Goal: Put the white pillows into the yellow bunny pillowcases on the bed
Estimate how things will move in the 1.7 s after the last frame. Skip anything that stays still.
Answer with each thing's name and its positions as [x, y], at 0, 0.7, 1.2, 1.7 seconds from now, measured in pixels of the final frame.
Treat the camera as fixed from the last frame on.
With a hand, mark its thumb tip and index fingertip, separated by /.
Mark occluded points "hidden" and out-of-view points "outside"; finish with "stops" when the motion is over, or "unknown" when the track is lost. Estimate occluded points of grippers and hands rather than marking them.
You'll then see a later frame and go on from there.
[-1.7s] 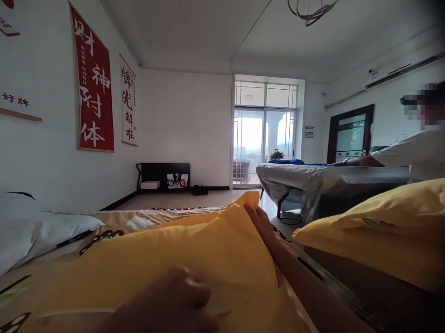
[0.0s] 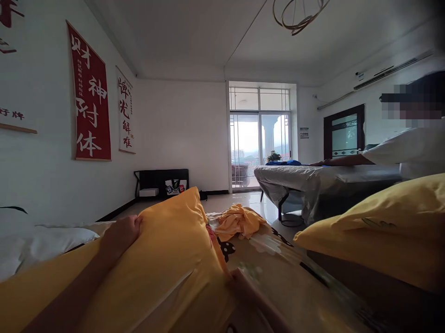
pillow in yellow bunny pillowcase: [136, 273] [122, 284] [113, 302] outside
left hand: [142, 215]/[139, 226] [128, 217]/[124, 235] [134, 216]/[123, 235] [129, 228]/[128, 229]
right hand: [229, 283]/[229, 289] [181, 326]/[175, 295] outside [205, 319]/[197, 320]

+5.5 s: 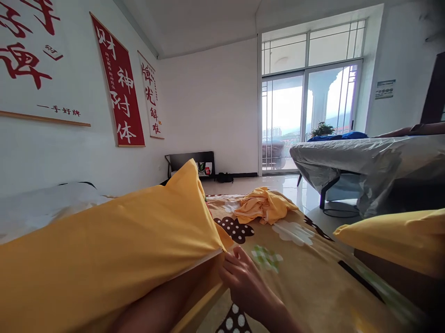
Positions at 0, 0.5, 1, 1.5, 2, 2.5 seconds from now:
pillow in yellow bunny pillowcase: [111, 259] [101, 264] [107, 291] [208, 302] [209, 300] [203, 296]
right hand: [227, 271]/[226, 286] [228, 265]/[224, 274] [192, 212]/[199, 215] [272, 245]/[279, 246] [285, 277]/[292, 287] [271, 260]/[287, 277]

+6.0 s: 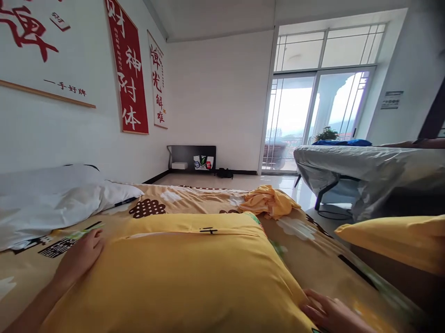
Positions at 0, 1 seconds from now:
pillow in yellow bunny pillowcase: [184, 282] [177, 275]
left hand: [108, 236]/[108, 237] [240, 284]/[237, 258]
right hand: [306, 302]/[304, 293] [238, 235]/[238, 219]

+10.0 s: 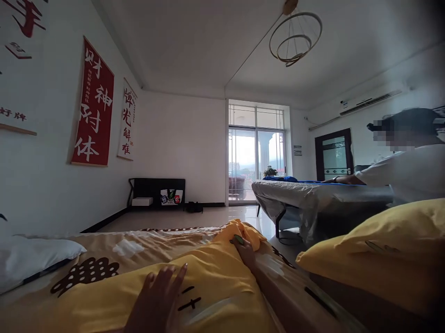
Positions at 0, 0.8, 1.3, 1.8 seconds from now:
pillow in yellow bunny pillowcase: [177, 291] [167, 292] [168, 302] [169, 312]
left hand: [169, 289]/[185, 270] [219, 323]/[218, 330] unknown

